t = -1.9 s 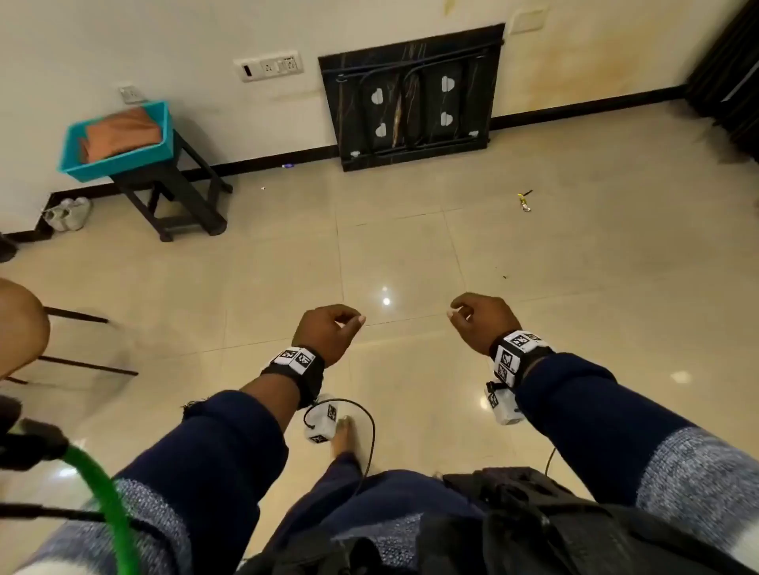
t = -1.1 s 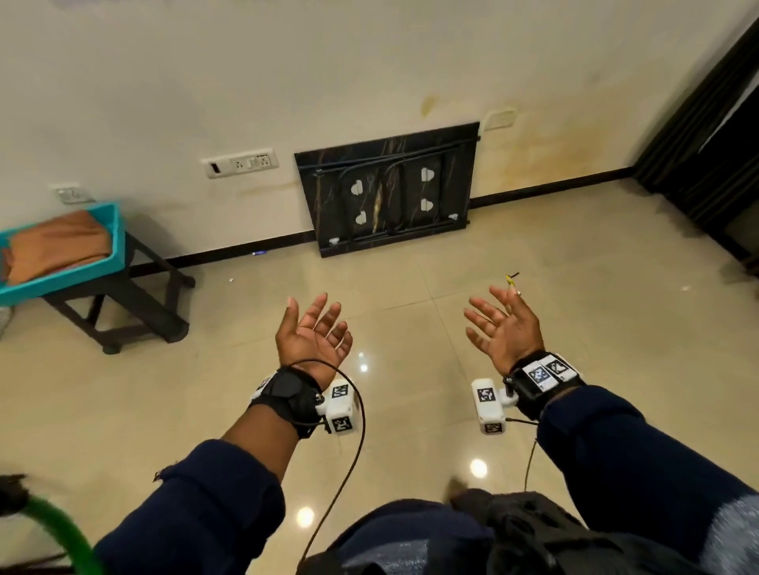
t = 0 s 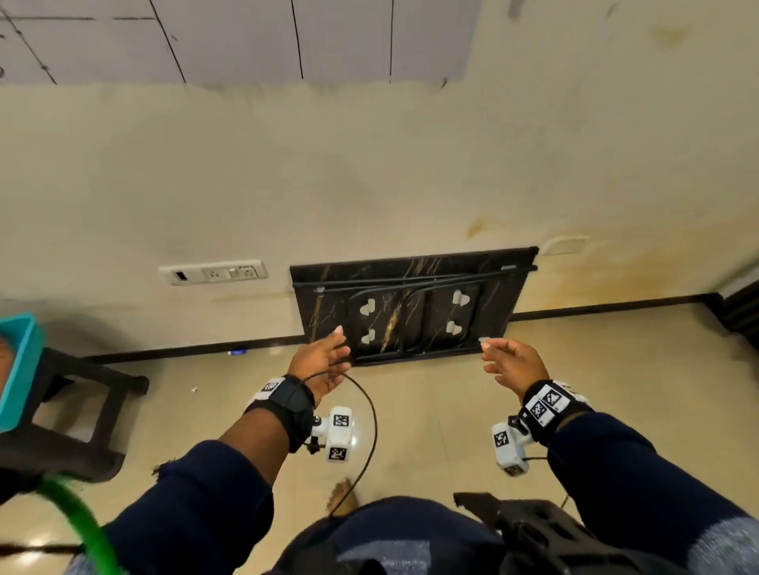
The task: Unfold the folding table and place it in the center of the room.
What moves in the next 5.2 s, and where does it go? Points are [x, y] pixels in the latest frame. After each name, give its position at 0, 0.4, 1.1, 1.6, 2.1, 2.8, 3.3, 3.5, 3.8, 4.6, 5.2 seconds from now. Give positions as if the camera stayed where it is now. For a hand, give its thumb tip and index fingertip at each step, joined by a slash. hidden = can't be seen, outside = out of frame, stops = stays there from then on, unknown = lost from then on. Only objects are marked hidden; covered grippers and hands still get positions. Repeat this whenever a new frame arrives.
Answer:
black marble-patterned folding table: [410, 311] [410, 311] [410, 311] [407, 309] [405, 308] [410, 304] [417, 318] [422, 329] [425, 334] [433, 371] [437, 438]
left hand: [343, 330]/[347, 341] [337, 281]/[341, 293] [392, 272]/[391, 285] [391, 274]/[386, 293] [378, 288]/[380, 298] [377, 257]/[375, 289] [389, 271]/[389, 292] [386, 281]/[388, 294] [390, 290]/[390, 307] [390, 321]/[391, 327] [388, 410]/[390, 420]
right hand: [484, 342]/[483, 345] [474, 288]/[474, 293] [443, 288]/[448, 271] [438, 294]/[449, 284] [444, 251]/[470, 268] [448, 252]/[482, 269] [455, 268]/[493, 300] [458, 275]/[479, 308] [459, 288]/[477, 310] [471, 334]/[485, 364] [487, 418]/[499, 440]

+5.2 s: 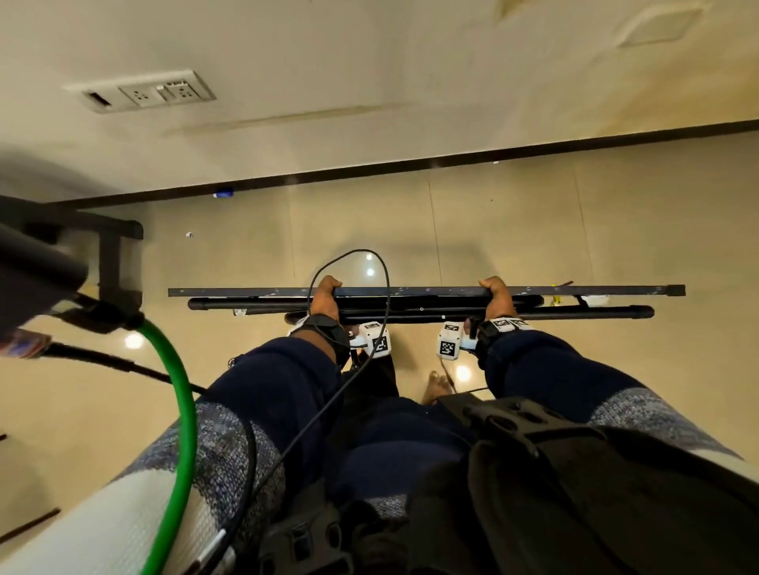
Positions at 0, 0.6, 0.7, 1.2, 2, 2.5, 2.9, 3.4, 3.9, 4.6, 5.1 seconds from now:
black marble-patterned folding table: [422, 295] [429, 477] [427, 521] outside outside outside outside outside outside outside outside
left hand: [346, 280]/[347, 292] [348, 487]/[350, 503] [344, 527]/[348, 537] outside outside outside outside outside outside stops
right hand: [472, 286]/[486, 305] [488, 462]/[508, 464] [482, 508]/[503, 508] outside outside outside outside outside outside outside outside

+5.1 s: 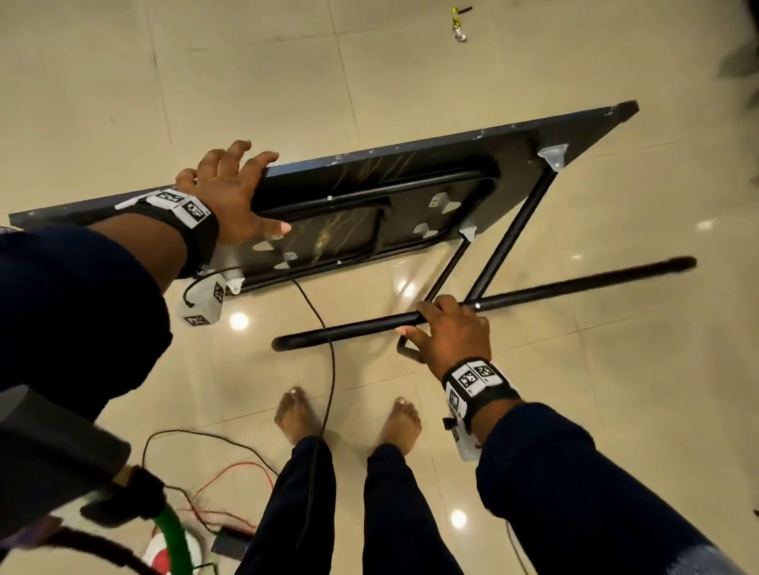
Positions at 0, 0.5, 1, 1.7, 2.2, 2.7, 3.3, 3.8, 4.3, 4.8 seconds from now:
black marble-patterned folding table: [362, 213] [363, 216] [363, 210] [347, 197] [366, 196] [384, 208] [381, 207] [379, 206] [373, 214] [373, 215]
right hand: [404, 326]/[421, 312] [508, 314]/[516, 317] [578, 315]/[587, 332] [362, 207]/[374, 190] [348, 330]/[363, 314] [277, 498]/[277, 443] [615, 507]/[603, 455] [526, 413]/[534, 391] [522, 270]/[535, 281] [537, 243]/[549, 257]

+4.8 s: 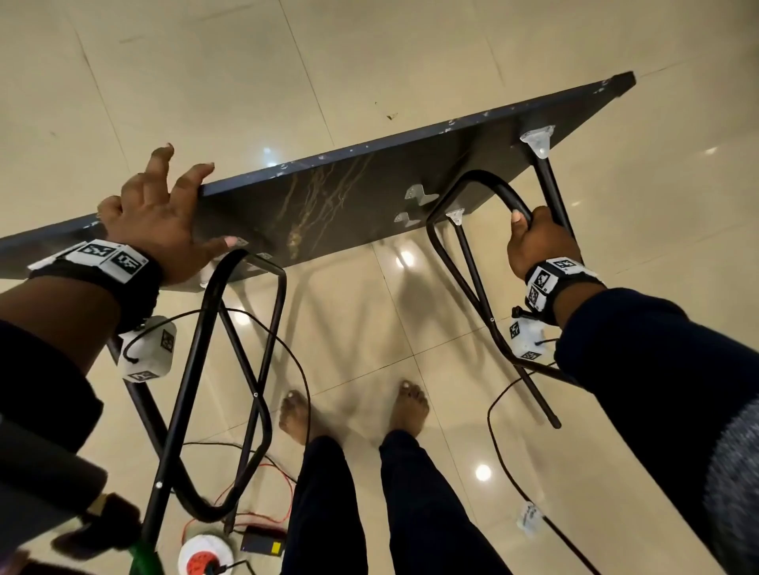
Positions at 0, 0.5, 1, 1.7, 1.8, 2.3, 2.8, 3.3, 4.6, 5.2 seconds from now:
black marble-patterned folding table: [332, 210] [325, 195] [315, 181] [330, 193] [328, 187] [330, 188] [328, 192] [320, 175] [263, 229] [256, 219]
left hand: [235, 241]/[204, 168] [234, 233]/[204, 152] [226, 228]/[197, 158] [293, 195]/[270, 205] [289, 187]/[267, 198] [288, 190]/[271, 196] [288, 193]/[274, 196] [279, 168]/[265, 176] [188, 261]/[185, 252] [178, 228]/[160, 234]
right hand: [520, 213]/[535, 226] [498, 197]/[514, 211] [482, 165]/[502, 178] [460, 177]/[472, 185] [452, 173]/[465, 180] [448, 177]/[461, 183] [450, 177]/[461, 184] [440, 162]/[454, 172] [215, 359]/[236, 286] [166, 356]/[189, 281]

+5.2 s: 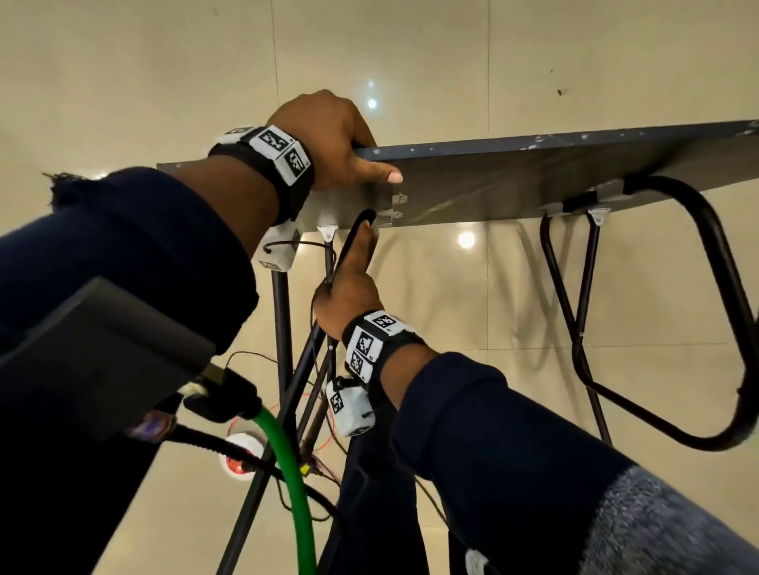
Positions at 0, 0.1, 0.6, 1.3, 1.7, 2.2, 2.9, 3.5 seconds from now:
black marble-patterned folding table: [474, 180] [473, 179] [470, 179] [483, 175] [494, 170] [517, 179] [511, 210] [525, 199]
left hand: [404, 167]/[365, 164] [405, 163]/[363, 160] [398, 163]/[355, 160] [395, 168]/[333, 171] [388, 185]/[339, 176] [382, 184]/[348, 174] [368, 230]/[360, 163] [378, 248]/[361, 149]
right hand: [328, 288]/[371, 221] [313, 282]/[350, 209] [349, 264]/[373, 231] [376, 214]/[369, 249] [461, 190]/[469, 193] [641, 148]/[681, 148] [637, 227]/[684, 206] [624, 259]/[670, 165]

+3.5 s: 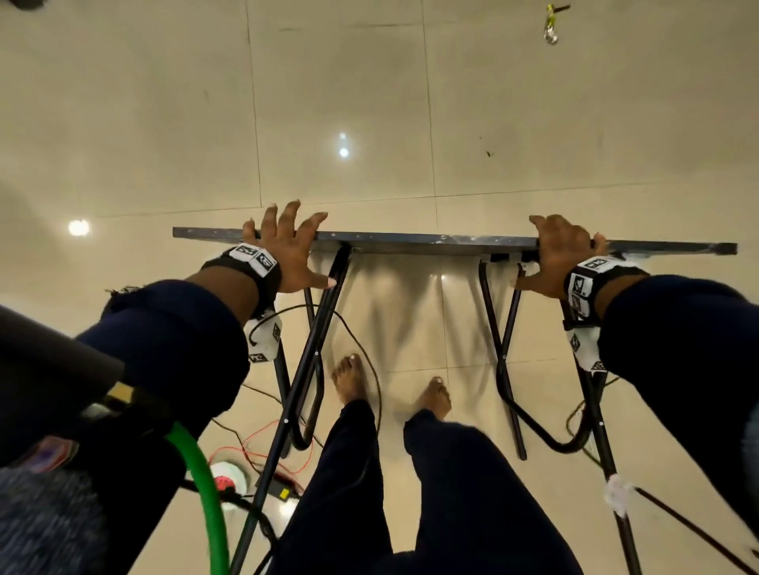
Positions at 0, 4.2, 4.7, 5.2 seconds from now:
black marble-patterned folding table: [436, 244] [604, 220] [624, 285] [672, 498]
left hand: [335, 282]/[320, 213] [128, 356]/[76, 370] [147, 467]/[56, 398] outside/[72, 529]

